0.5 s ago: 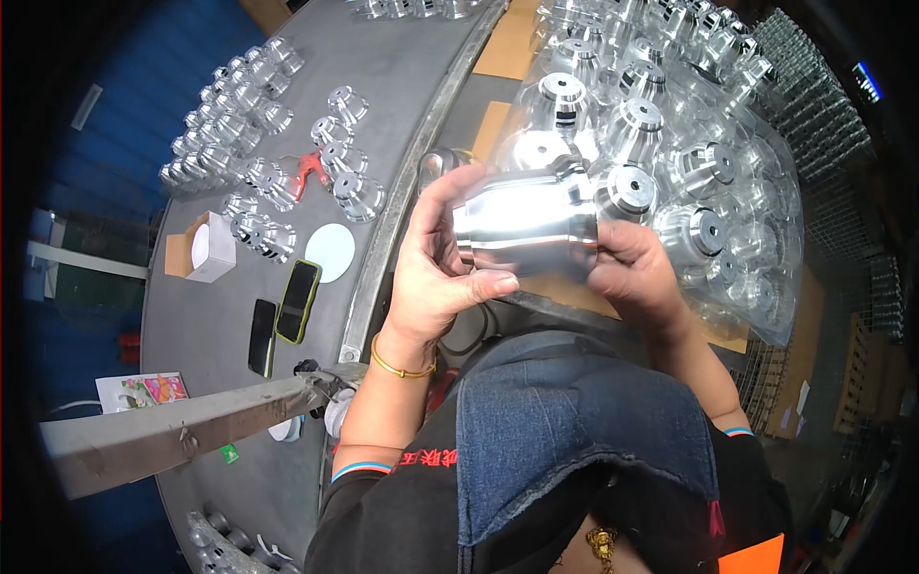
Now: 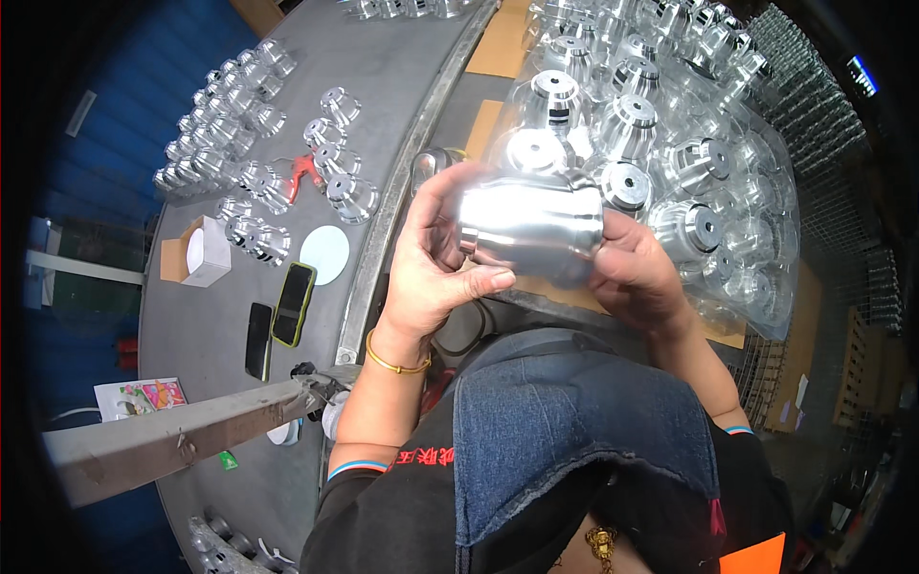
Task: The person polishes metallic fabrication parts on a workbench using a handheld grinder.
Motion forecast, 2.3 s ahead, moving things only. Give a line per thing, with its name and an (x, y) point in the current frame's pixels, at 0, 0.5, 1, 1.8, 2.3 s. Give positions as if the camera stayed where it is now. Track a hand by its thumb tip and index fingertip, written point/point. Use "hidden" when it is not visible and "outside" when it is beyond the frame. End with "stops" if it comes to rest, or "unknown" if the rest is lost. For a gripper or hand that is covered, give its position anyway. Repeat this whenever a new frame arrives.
shiny metal cup-shaped housing: (530, 227) (545, 258) (537, 267) (493, 289) (468, 261)
black handheld grinder with yellow pad: (434, 168) (434, 168) (448, 174) (427, 293) (438, 301)
left hand: (515, 280)/(474, 162) (522, 299)/(520, 135) (456, 194)/(420, 148) (415, 319)/(396, 270) (422, 325)/(407, 271)
right hand: (610, 247)/(551, 213) (592, 208)/(524, 221) (578, 231)/(525, 231) (504, 251)/(486, 259) (485, 242)/(458, 253)

